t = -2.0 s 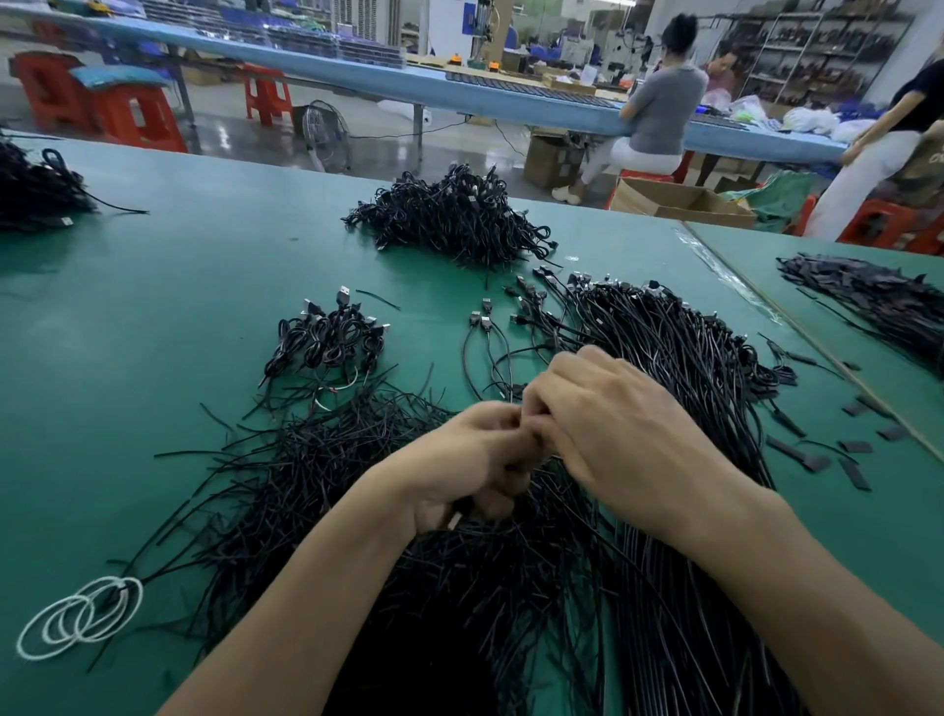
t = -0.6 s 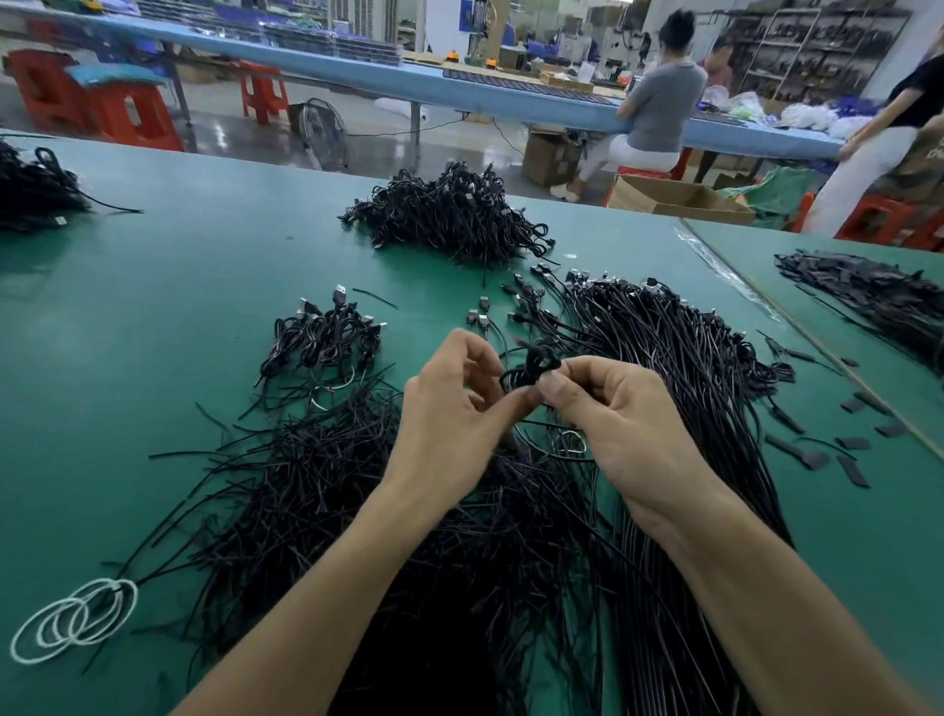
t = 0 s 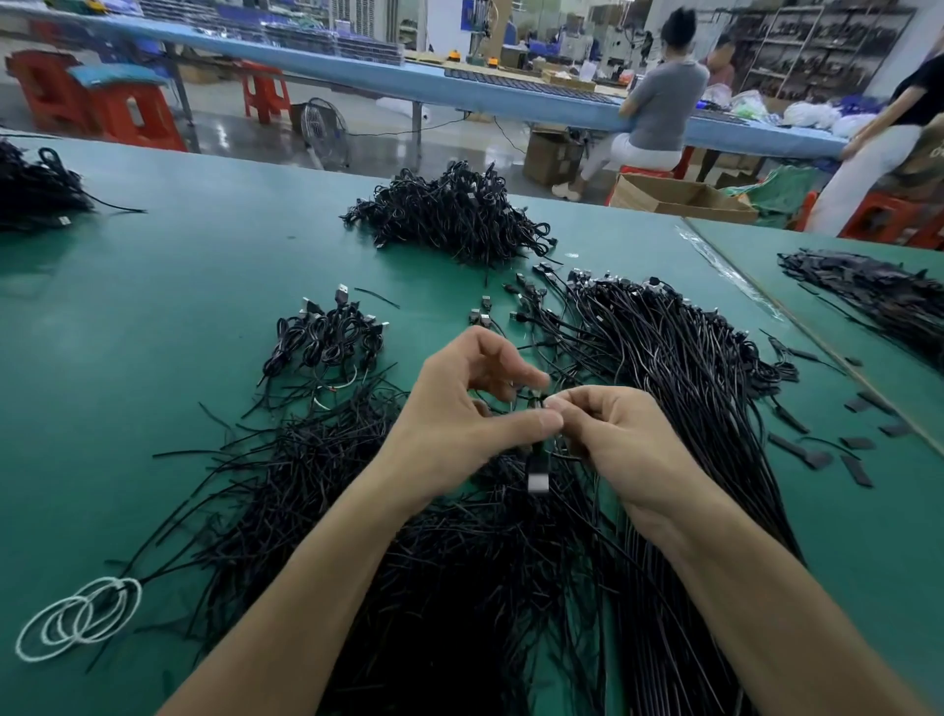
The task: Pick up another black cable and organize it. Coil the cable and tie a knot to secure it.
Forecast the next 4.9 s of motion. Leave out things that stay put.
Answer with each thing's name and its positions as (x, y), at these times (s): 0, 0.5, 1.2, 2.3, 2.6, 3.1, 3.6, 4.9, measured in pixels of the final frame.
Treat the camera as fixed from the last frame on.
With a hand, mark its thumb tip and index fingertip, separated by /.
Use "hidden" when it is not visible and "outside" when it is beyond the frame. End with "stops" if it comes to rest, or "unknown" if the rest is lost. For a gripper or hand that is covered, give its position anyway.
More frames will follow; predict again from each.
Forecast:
black USB cable: (537, 440) (519, 390) (342, 315) hidden hidden hidden hidden hidden
black USB cable: hidden hidden (502, 389) (489, 332) (472, 366) (485, 384) (418, 398) (460, 416)
left hand: (559, 424)/(524, 377) (516, 364)/(511, 362) (349, 335)/(332, 298) (477, 352)/(441, 393) (491, 307)/(515, 374) (495, 339)/(511, 404) (395, 278)/(411, 298) (511, 349)/(480, 424)
right hand: (534, 393)/(534, 415) (520, 404)/(517, 422) (509, 379)/(496, 383) (541, 308)/(529, 318) (499, 348)/(486, 364) (501, 358)/(505, 373) (481, 395)/(468, 421) (495, 381)/(515, 379)

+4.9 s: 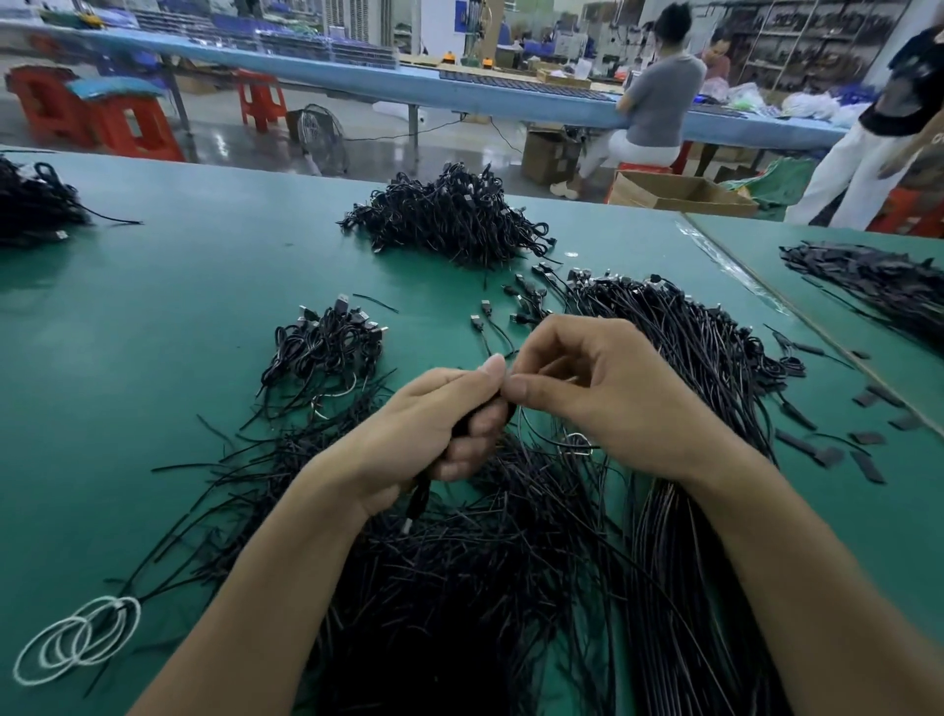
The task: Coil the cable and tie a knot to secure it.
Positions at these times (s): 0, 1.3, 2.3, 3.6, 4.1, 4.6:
black USB cable: (460, 425) (413, 358) (453, 361) (476, 469) (533, 345) (522, 391)
black twist tie: hidden hidden (428, 365) hidden (531, 355) (526, 388)
left hand: (511, 356)/(481, 434) (388, 294)/(427, 374) (418, 294)/(503, 353) (542, 470)/(526, 457) (522, 364)/(518, 334) (468, 328)/(511, 325)
right hand: (495, 389)/(515, 386) (507, 506)/(516, 511) (473, 389)/(465, 386) (495, 417)/(502, 421) (540, 353)/(528, 380) (518, 388)/(508, 403)

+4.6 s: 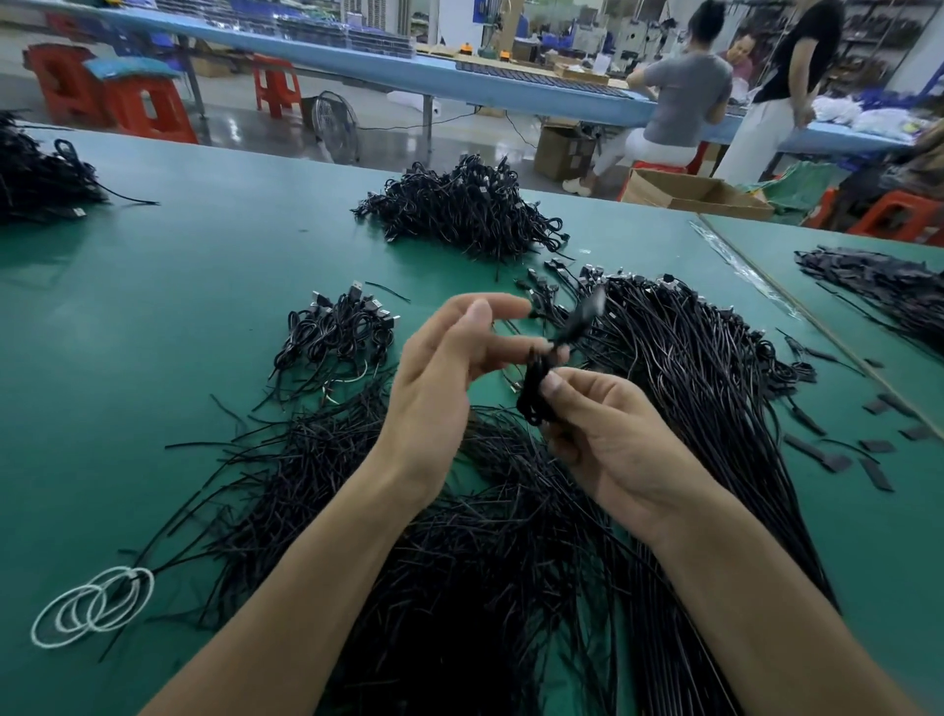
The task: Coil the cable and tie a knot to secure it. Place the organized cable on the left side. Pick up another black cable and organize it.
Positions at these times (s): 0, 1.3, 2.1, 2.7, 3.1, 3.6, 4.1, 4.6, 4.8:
black USB cable: (538, 381) (508, 442) (520, 388) (330, 295) hidden hidden hidden hidden hidden
black USB cable: hidden hidden hidden (520, 385) (515, 384) (495, 363) (530, 404) (490, 378) (470, 408)
left hand: (486, 315)/(531, 313) (545, 409)/(497, 380) (515, 370)/(510, 372) (351, 325)/(358, 289) (402, 336)/(418, 327) (481, 360)/(482, 369) (496, 366)/(473, 406) (516, 322)/(489, 402) (435, 278)/(479, 296)
right hand: (535, 378)/(523, 393) (527, 383)/(522, 400) (507, 396)/(505, 423) (521, 384)/(504, 372) (544, 388)/(519, 382) (514, 362)/(498, 364) (576, 416)/(567, 418) (572, 334)/(562, 345) (492, 448)/(494, 453)

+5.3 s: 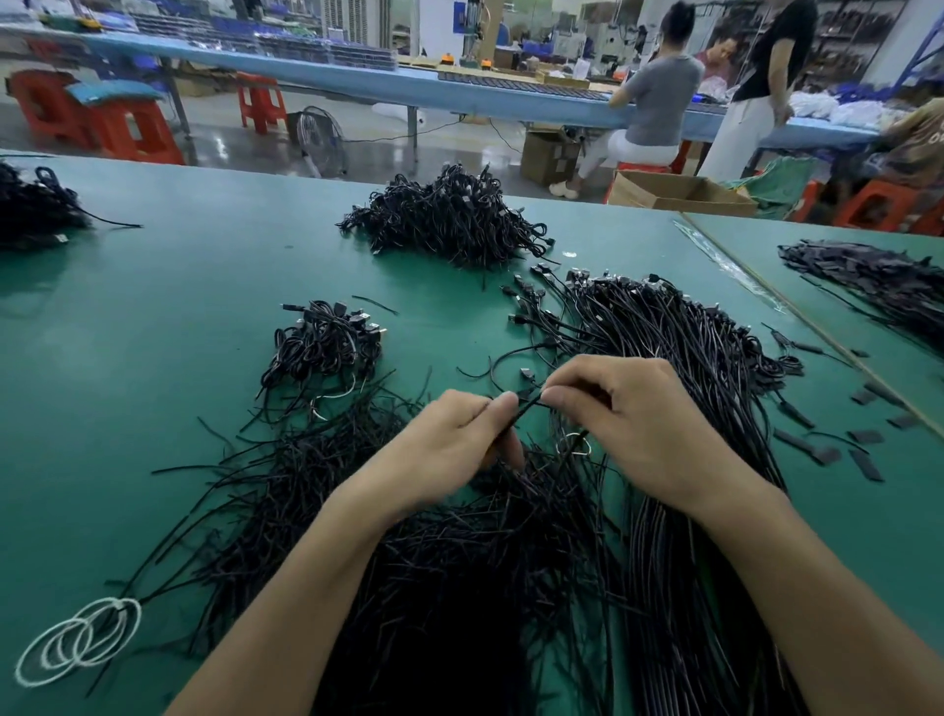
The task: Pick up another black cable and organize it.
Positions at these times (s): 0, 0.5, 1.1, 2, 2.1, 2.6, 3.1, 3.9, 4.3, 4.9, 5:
black USB cable: (519, 412) (430, 391) (494, 426) (465, 414) (488, 437) (470, 478) (498, 449) (431, 370) (436, 369) (477, 386) (491, 397)
left hand: (515, 391)/(514, 464) (392, 295)/(447, 290) (521, 386)/(490, 449) (455, 326)/(501, 327) (511, 360)/(537, 399) (531, 377)/(492, 456) (510, 351)/(572, 421) (415, 317)/(444, 391) (421, 314)/(455, 393) (469, 362)/(492, 381) (483, 375)/(509, 365)
right hand: (542, 392)/(539, 401) (523, 480)/(520, 499) (534, 394)/(522, 399) (480, 457)/(512, 495) (486, 445)/(498, 474) (513, 419)/(520, 415) (495, 383)/(513, 386) (502, 501)/(481, 502) (490, 521)/(478, 511) (542, 372)/(546, 361) (517, 365)/(520, 360)

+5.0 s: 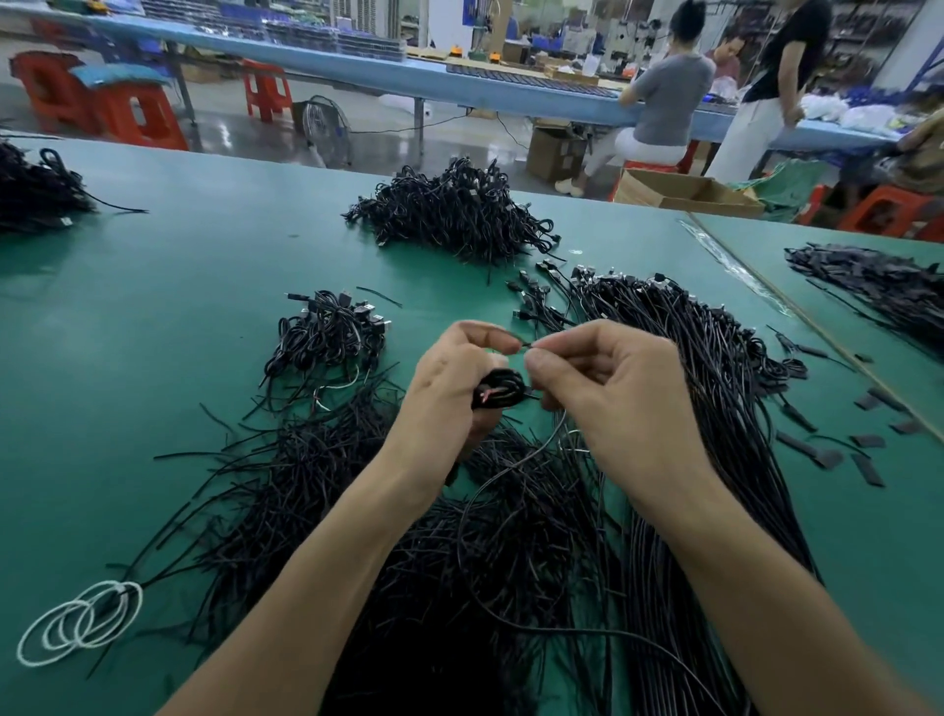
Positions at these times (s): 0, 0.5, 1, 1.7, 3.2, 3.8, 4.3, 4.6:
black USB cable: (497, 390) (472, 370) (472, 482) (511, 455) (541, 382) (524, 398) (569, 377) (532, 413)
black twist tie: (531, 393) (464, 381) (462, 393) hidden (572, 368) (546, 398) (568, 384) (551, 411)
left hand: (489, 368)/(516, 359) (447, 305)/(534, 346) (509, 353)/(504, 428) (563, 527)/(537, 502) (562, 394)/(567, 368) (492, 337)/(554, 345) (537, 405)/(568, 403) (505, 343)/(575, 380)
right hand: (524, 359)/(527, 354) (507, 392)/(493, 393) (531, 429)/(514, 427) (519, 452)/(509, 437) (558, 375)/(555, 381) (533, 409)/(526, 425) (568, 385)/(566, 398) (531, 425)/(532, 438)

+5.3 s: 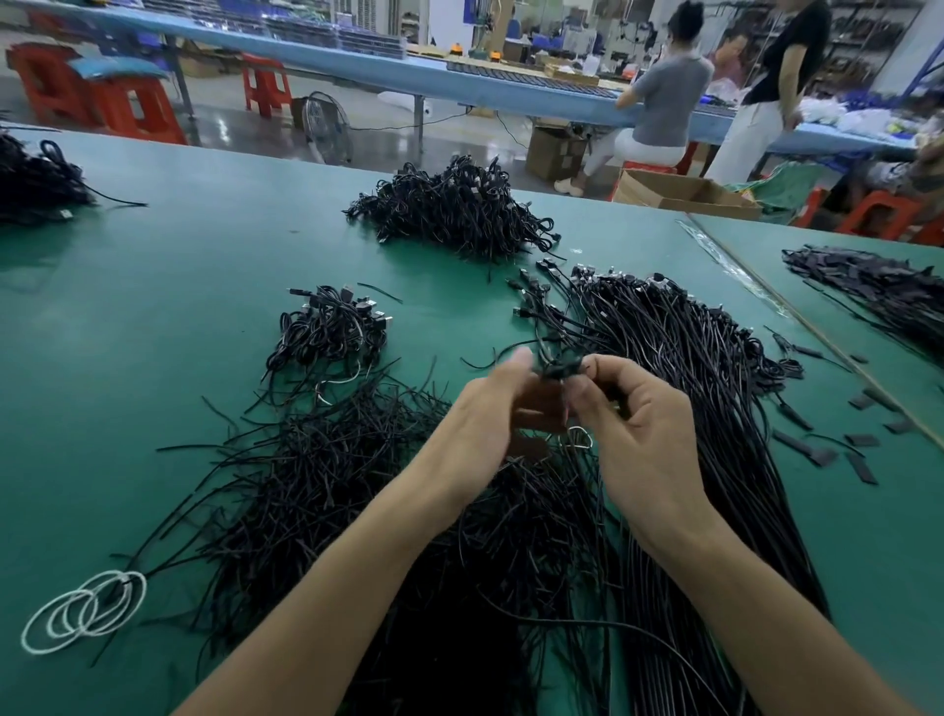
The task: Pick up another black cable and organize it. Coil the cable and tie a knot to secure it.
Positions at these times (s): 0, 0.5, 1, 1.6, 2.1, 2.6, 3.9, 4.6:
black USB cable: (562, 371) (536, 395) (320, 288) (325, 320) stops
black USB cable: (469, 505) (469, 505) (508, 461) (527, 349) (549, 361) (469, 400) (507, 420) (535, 427)
left hand: (529, 345)/(582, 400) (553, 398)/(554, 396) (338, 287)/(329, 295) (527, 371)/(535, 336) (553, 378)/(513, 447) (462, 305)/(505, 337) (547, 351)/(544, 443) (553, 360)/(562, 443)
right hand: (564, 376)/(555, 379) (545, 413)/(529, 430) (549, 395)/(563, 397) (564, 367)/(543, 350) (581, 325)/(568, 352) (495, 436)/(524, 472) (538, 370)/(550, 377) (537, 417)/(554, 444)

